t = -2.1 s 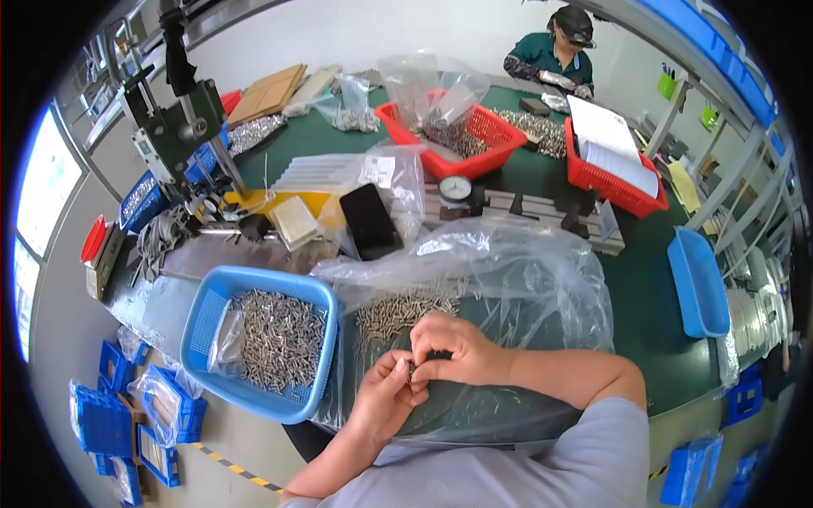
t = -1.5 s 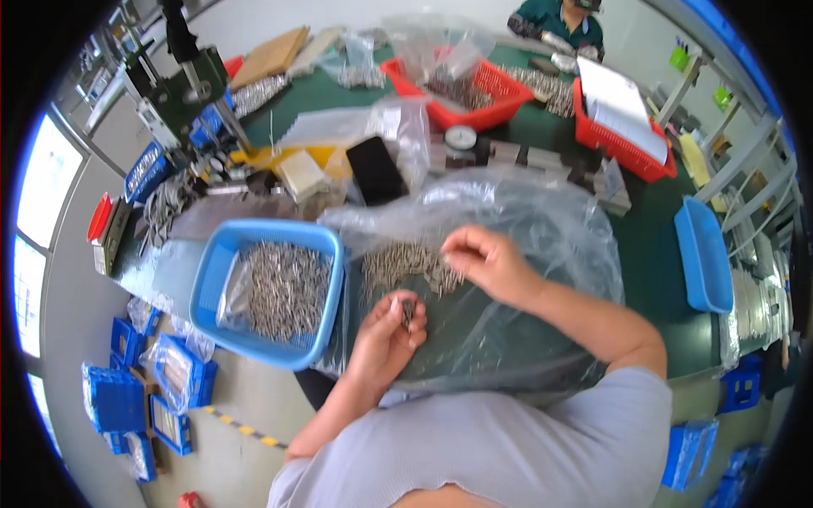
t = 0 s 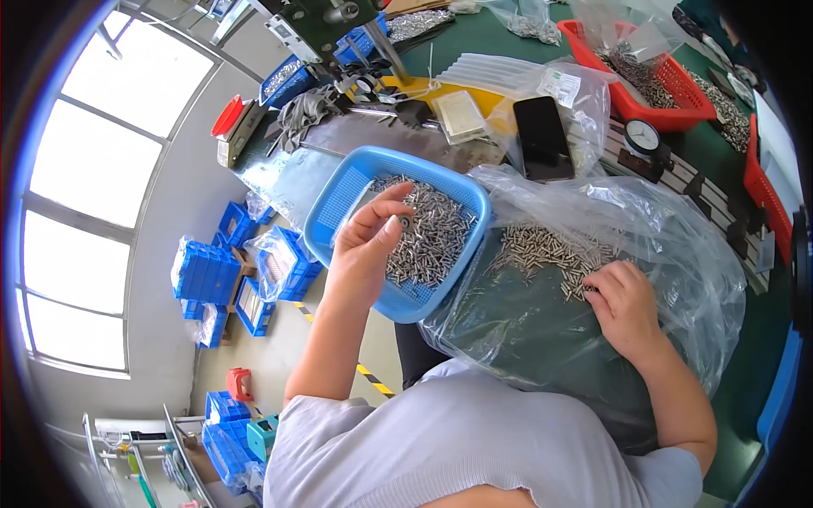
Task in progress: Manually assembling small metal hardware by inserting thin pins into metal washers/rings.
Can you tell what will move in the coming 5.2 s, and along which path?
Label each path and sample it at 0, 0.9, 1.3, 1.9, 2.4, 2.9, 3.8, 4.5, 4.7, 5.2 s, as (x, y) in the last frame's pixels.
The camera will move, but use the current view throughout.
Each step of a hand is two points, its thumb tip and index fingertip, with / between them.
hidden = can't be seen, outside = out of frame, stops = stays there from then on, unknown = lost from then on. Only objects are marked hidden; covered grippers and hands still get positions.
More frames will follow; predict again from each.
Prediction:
small round metal ring: hidden (464, 271) (523, 324) (515, 314) stops
left hand: (396, 222)/(409, 211) (458, 261)/(481, 259) (524, 331)/(537, 315) outside outside outside outside (491, 443)/(484, 419) (497, 335)/(496, 331) (517, 322)/(518, 307)
right hand: (594, 294)/(593, 284) (591, 294)/(592, 284) (586, 292)/(586, 282) (602, 297)/(606, 288) (578, 287)/(580, 276) (578, 285)/(581, 270) (577, 286)/(579, 271) (582, 284)/(585, 270) (579, 293)/(582, 278) (595, 282)/(595, 269)

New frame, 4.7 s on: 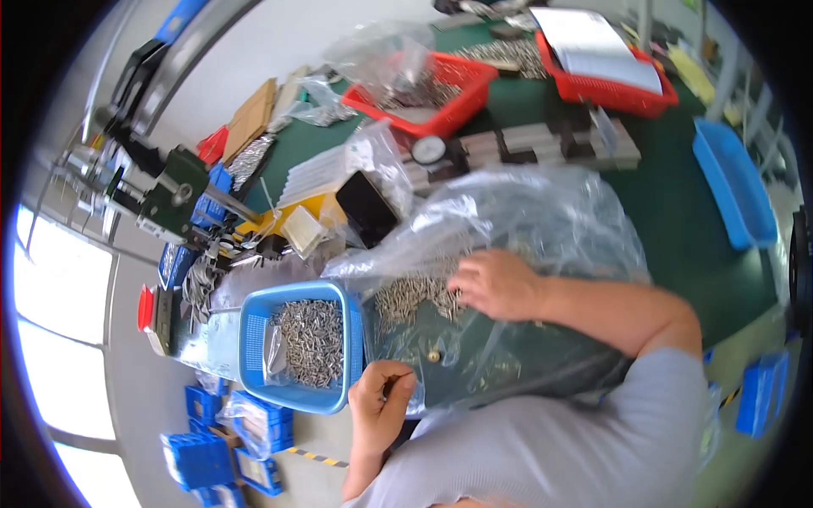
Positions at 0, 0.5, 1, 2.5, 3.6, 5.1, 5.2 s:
small round metal ring: (433, 356) (433, 356) (447, 352) (470, 315) (482, 324) (459, 318) (461, 319)
left hand: (409, 376)/(404, 374) (426, 357)/(417, 346) (438, 360)/(430, 344) (437, 319)/(447, 308) (446, 324)/(460, 319) (421, 315)/(437, 311) (423, 315)/(439, 311)
right hand: (465, 301)/(459, 289) (470, 285)/(461, 275) (471, 291)/(462, 280) (469, 314)/(468, 306) (469, 336)/(466, 321) (468, 306)/(464, 299) (468, 304)/(465, 295)

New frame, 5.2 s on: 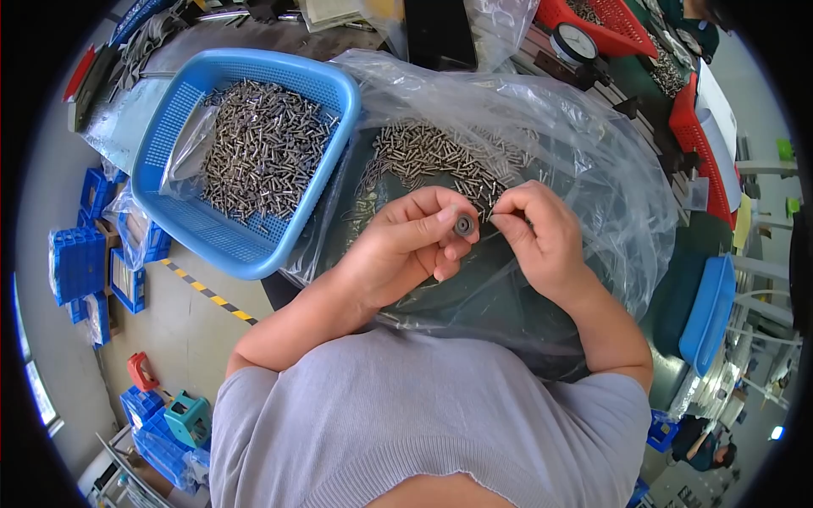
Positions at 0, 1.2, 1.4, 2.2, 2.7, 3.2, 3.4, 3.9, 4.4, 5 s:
small round metal ring: (464, 226) (468, 235) (473, 247) (461, 219) (475, 245) (476, 253) (476, 246) (475, 231) stops
thin metal pin: (489, 216) (478, 238) (472, 255) hidden hidden hidden hidden hidden hidden hidden
left hand: (448, 204)/(468, 211) (456, 211)/(473, 225) (465, 224)/(479, 239) (446, 200)/(462, 208) (464, 217)/(469, 235) (468, 226)/(473, 243) (472, 230)/(474, 245) (462, 216)/(473, 227) (458, 224)/(475, 213) (457, 219)/(480, 220)
right hand: (494, 221)/(501, 211) (483, 247)/(483, 220) (480, 251)/(486, 231) (488, 226)/(489, 213) (483, 255)/(494, 238) (481, 269)/(493, 251) (473, 264)/(487, 239) (478, 255)/(493, 241) (497, 222)/(499, 207) (496, 230)/(505, 220)

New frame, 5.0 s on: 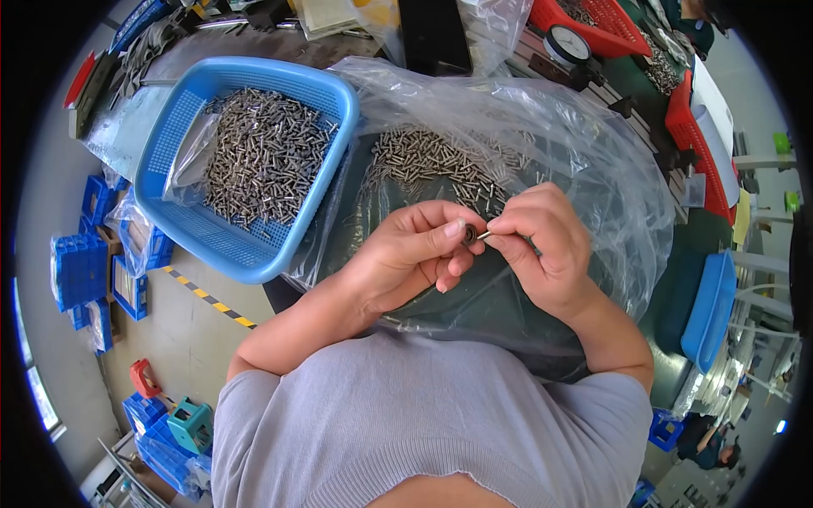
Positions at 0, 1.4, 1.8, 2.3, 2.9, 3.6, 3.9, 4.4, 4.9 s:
thin metal pin: hidden hidden hidden hidden hidden hidden (478, 206) (483, 218) (477, 243)
left hand: (456, 221)/(478, 222) (465, 223)/(477, 235) (451, 210)/(465, 214) (452, 219)/(467, 213) (462, 223)/(472, 233) (452, 208)/(470, 220) (448, 205)/(467, 217) (451, 211)/(468, 220) (460, 220)/(467, 232)
right hand: (494, 232)/(503, 222) (487, 241)/(494, 226) (506, 223)/(509, 210) (496, 226)/(502, 215) (488, 241)/(491, 232) (497, 223)/(498, 210) (497, 211)/(495, 200) (492, 223)/(503, 213) (480, 247)/(497, 235)

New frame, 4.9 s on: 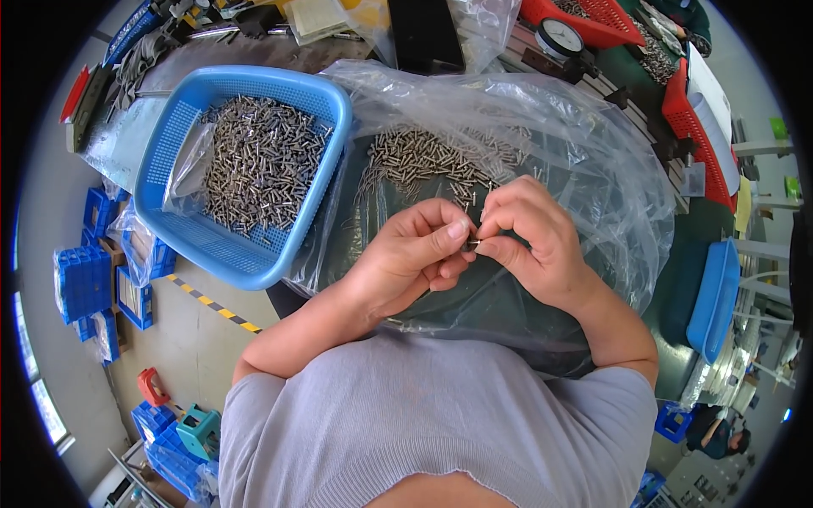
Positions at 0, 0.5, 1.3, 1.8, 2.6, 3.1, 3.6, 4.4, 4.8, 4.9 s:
small round metal ring: (469, 241) (466, 235) (462, 225) (469, 237) (458, 225) (456, 224) (461, 239) hidden hidden hidden
thin metal pin: hidden hidden (475, 204) (476, 234) hidden hidden hidden hidden hidden hidden
left hand: (457, 219)/(465, 231) (467, 231)/(470, 247) (447, 214)/(460, 214) (458, 228)/(467, 223) (445, 213)/(466, 217) (441, 209)/(462, 213) (449, 218)/(460, 225) (442, 231)/(447, 238) (445, 229)/(458, 234) (443, 232)/(457, 230)
right hand: (478, 246)/(495, 232) (471, 262)/(487, 238) (489, 220)/(493, 208) (486, 239)/(485, 232) (488, 220)/(486, 205) (484, 210)/(491, 198) (476, 229)/(483, 226) (452, 260)/(464, 236) (460, 255)/(481, 237) (464, 253)/(484, 235)

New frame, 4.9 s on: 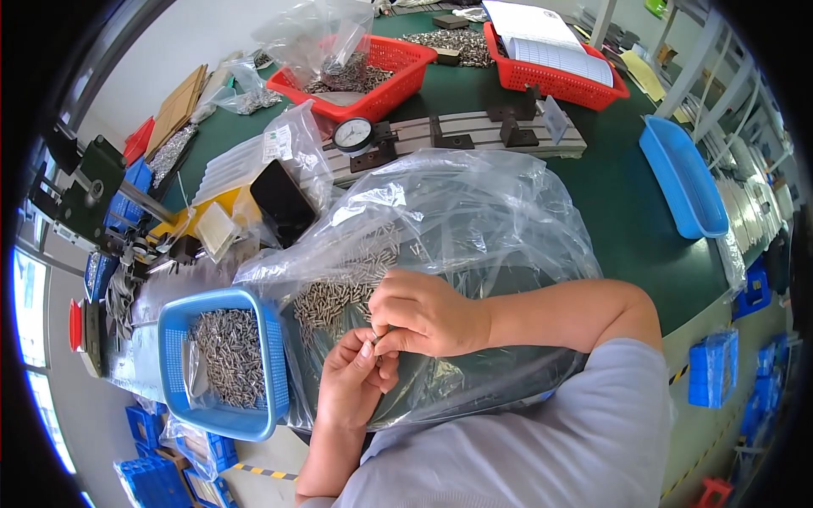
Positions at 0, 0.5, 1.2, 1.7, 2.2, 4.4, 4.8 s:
small round metal ring: hidden (347, 330) (340, 328) (342, 331) (352, 345) stops
left hand: (364, 343)/(377, 334) (330, 335)/(343, 320) (322, 331)/(336, 322) (324, 334)/(340, 324) (334, 346)/(349, 335) (344, 348)/(365, 336) (340, 349)/(352, 333)
right hand: (382, 350)/(387, 329) (407, 271)/(413, 263) (384, 297)/(385, 286) (386, 297)/(384, 285) (397, 308)/(389, 298) (387, 339)/(381, 325) (401, 325)/(389, 316)

